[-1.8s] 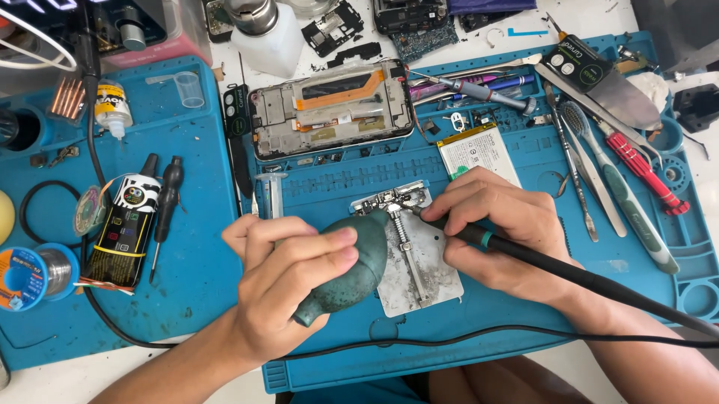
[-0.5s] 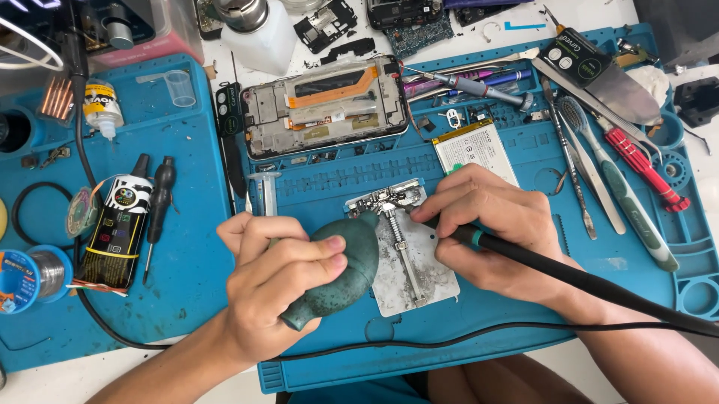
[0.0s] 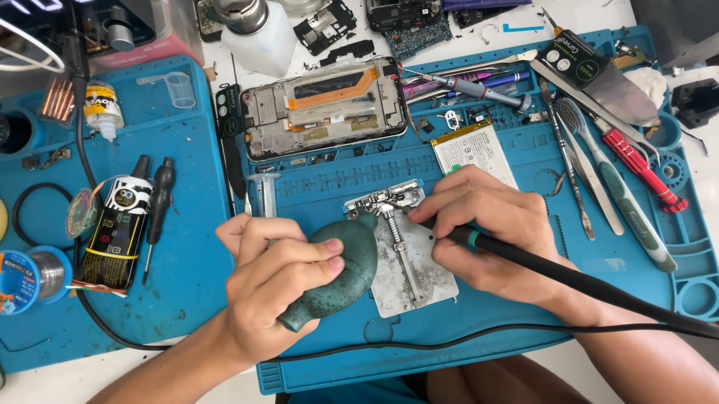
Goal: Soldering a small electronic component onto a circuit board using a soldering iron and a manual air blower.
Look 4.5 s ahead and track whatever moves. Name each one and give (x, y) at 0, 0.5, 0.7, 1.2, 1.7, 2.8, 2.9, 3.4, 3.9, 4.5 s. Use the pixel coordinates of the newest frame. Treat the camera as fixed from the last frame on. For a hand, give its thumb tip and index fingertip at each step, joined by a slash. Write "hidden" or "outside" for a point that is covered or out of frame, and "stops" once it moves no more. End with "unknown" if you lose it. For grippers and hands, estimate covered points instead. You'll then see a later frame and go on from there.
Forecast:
green rubber air blower bulb: (342, 269) (342, 269) (349, 267) (339, 272) (275, 288) (265, 302) (266, 291) (336, 211) (324, 258) (328, 243)
black and green soldering iron: (494, 247) (492, 249) (490, 250) (506, 234) (559, 188) (530, 227) (514, 231) (519, 196) (477, 221) (503, 260)
left hand: (335, 257)/(338, 267) (333, 259)/(338, 267) (350, 259)/(352, 248) (330, 260)/(339, 265) (326, 308)/(258, 254) (322, 323)/(251, 265) (315, 309)/(249, 259) (365, 245)/(347, 162) (344, 277)/(334, 233) (345, 265)/(330, 209)
right hand: (434, 227)/(440, 238) (430, 228)/(440, 240) (428, 228)/(438, 240) (443, 228)/(449, 230) (480, 176)/(501, 171) (493, 234)/(486, 177) (482, 239)/(466, 186) (458, 167)/(453, 176) (429, 219)/(414, 207) (458, 231)/(431, 221)

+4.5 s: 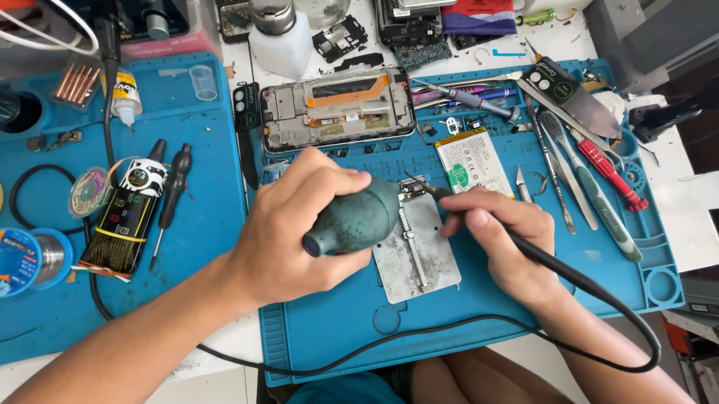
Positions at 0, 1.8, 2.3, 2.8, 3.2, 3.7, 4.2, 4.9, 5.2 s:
green rubber air blower bulb: (357, 219) (389, 223) (406, 226) (425, 185) (405, 215) (353, 186) (346, 219) (339, 229) (348, 225)
black and green soldering iron: (511, 237) (450, 245) (487, 249) (499, 219) (489, 239) (429, 232) (510, 185) (521, 190) (513, 221)
right hand: (473, 211)/(443, 206) (388, 257)/(430, 226) (420, 232)/(456, 231) (409, 222)/(477, 183) (404, 229)/(465, 208) (369, 239)/(400, 200) (511, 166)/(466, 155) (458, 196)/(472, 183) (449, 206)/(471, 198)

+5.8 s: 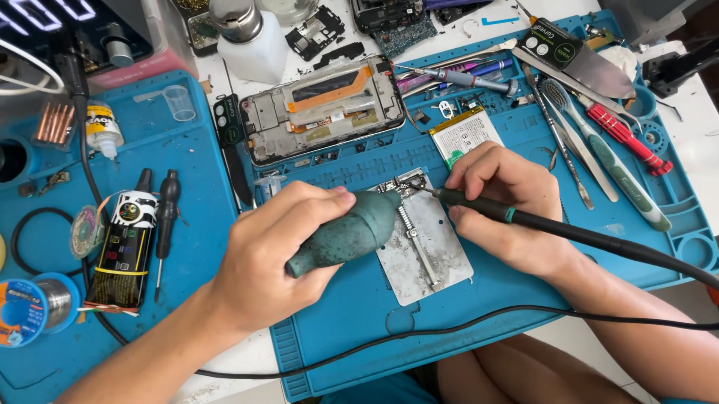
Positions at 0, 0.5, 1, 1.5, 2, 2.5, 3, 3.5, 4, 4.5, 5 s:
green rubber air blower bulb: (351, 230) (358, 221) (351, 226) (354, 236) (358, 230) (362, 234) (364, 239) (362, 235) (360, 235) (365, 238) (341, 229)
left hand: (350, 242)/(351, 202) (380, 255)/(359, 180) (374, 254)/(354, 190) (354, 242)/(353, 210) (345, 243)/(355, 205) (355, 244)/(367, 208) (340, 239)/(363, 221) (338, 245)/(360, 212) (338, 233)/(358, 222) (326, 239)/(361, 223) (344, 239)/(347, 197)

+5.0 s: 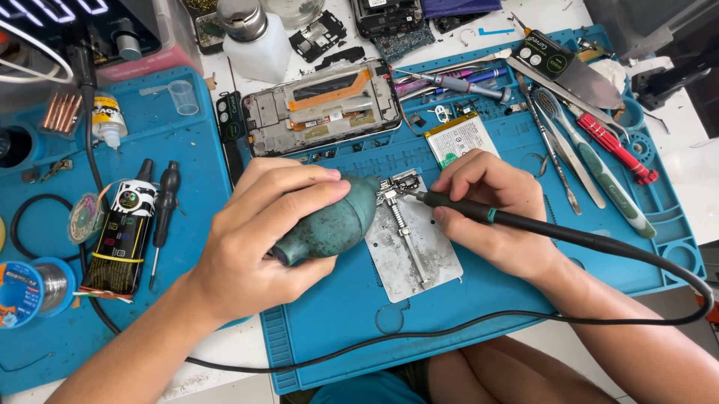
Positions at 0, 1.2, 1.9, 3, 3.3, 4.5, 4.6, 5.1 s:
green rubber air blower bulb: (334, 222) (334, 230) (312, 211) (314, 240) (311, 235) (304, 231) (304, 231) (295, 219)
black and green soldering iron: (508, 220) (499, 212) (510, 208) (479, 228) stops
left hand: (336, 233)/(339, 191) (335, 229)/(336, 213) (326, 228)/(304, 178) (327, 256)/(309, 208) (338, 256)/(305, 203) (335, 256)/(299, 198) (334, 255)/(299, 197) (327, 242)/(287, 184)
right hand: (437, 210)/(457, 203) (439, 216)/(455, 201) (434, 206)/(453, 191) (416, 222)/(426, 210) stops

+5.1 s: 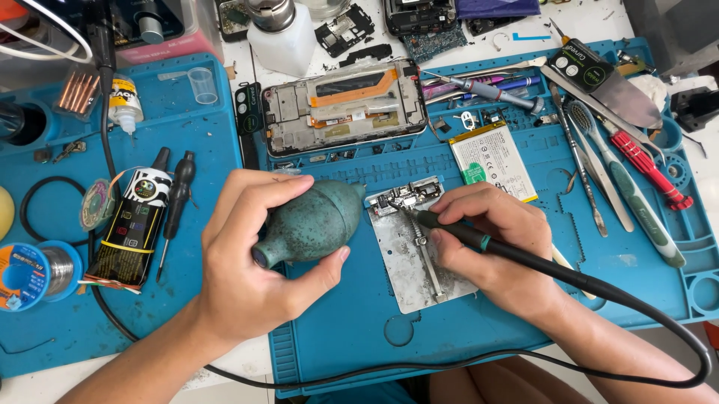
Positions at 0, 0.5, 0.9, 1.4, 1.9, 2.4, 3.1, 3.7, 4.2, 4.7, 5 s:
green rubber air blower bulb: (313, 222) (316, 222) (313, 223) (306, 216) (245, 195) (183, 198) outside (39, 229) (173, 258) (160, 262) (160, 262)
black and green soldering iron: (501, 249) (478, 270) (470, 269) (471, 262) (520, 247) (458, 293) (471, 271) (425, 304) (406, 311) (404, 314) (387, 297)
metal PCB holder with clamped circuit board: (421, 247) (421, 247) (421, 247) (421, 247) (421, 247) (421, 247) (421, 247) (400, 256) (389, 260) (387, 266) (370, 258)
small round desoldering wick spool: (98, 203) (98, 203) (98, 203) (98, 203) (98, 203) (98, 203) (98, 203) (98, 203) (98, 203) (91, 195) (86, 194)
left hand: (344, 248)/(308, 186) (346, 247)/(309, 185) (345, 248)/(308, 185) (337, 239)/(297, 178) (280, 242)/(187, 149) (215, 228)/(162, 164) outside (86, 256)/outside (212, 276)/(128, 231) (89, 199)/(93, 177) (94, 191)/(102, 197)
right hand: (432, 233)/(445, 225) (418, 239)/(429, 234) (413, 239)/(423, 232) (411, 234)/(423, 228) (457, 240)/(466, 213) (438, 301)/(422, 281) (475, 282)/(431, 269) (418, 276)/(397, 274) (409, 286)/(383, 294) (392, 299)/(383, 309) (381, 277)/(362, 291)

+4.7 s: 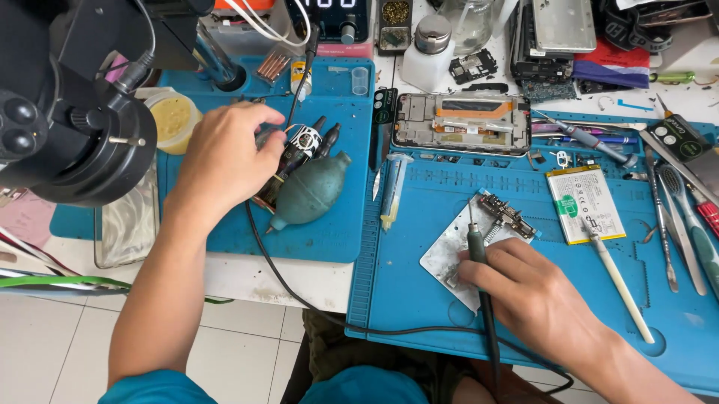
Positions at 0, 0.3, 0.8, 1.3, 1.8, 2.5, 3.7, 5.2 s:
black and green soldering iron: (483, 286) (474, 267) (531, 243) (560, 225) (573, 232) (554, 234) (551, 279) (643, 308)
metal PCB holder with clamped circuit board: (472, 249) (460, 238) (457, 238) (466, 250) (471, 234) stops
small round desoldering wick spool: (267, 135) (264, 133) (256, 105) (441, 235) (463, 231) (440, 236) (417, 248) hidden
white-handled craft knife: (618, 278) (618, 278) (618, 278) (618, 278) (618, 278) (618, 278) (618, 278) (569, 273)
left hand: (278, 134)/(281, 121) (281, 130)/(280, 137) (253, 95)/(246, 99) (450, 209)/(429, 219) (467, 206)/(452, 219) (474, 247)/(482, 227) (470, 262)/(469, 247) (470, 237)/(473, 239)
right hand: (475, 272)/(465, 278) (472, 250)/(455, 256) (492, 229)/(500, 218) (487, 248)/(524, 207) (501, 247)/(536, 219) (488, 247)/(523, 221) (506, 252)/(528, 252) (570, 285)/(617, 281)

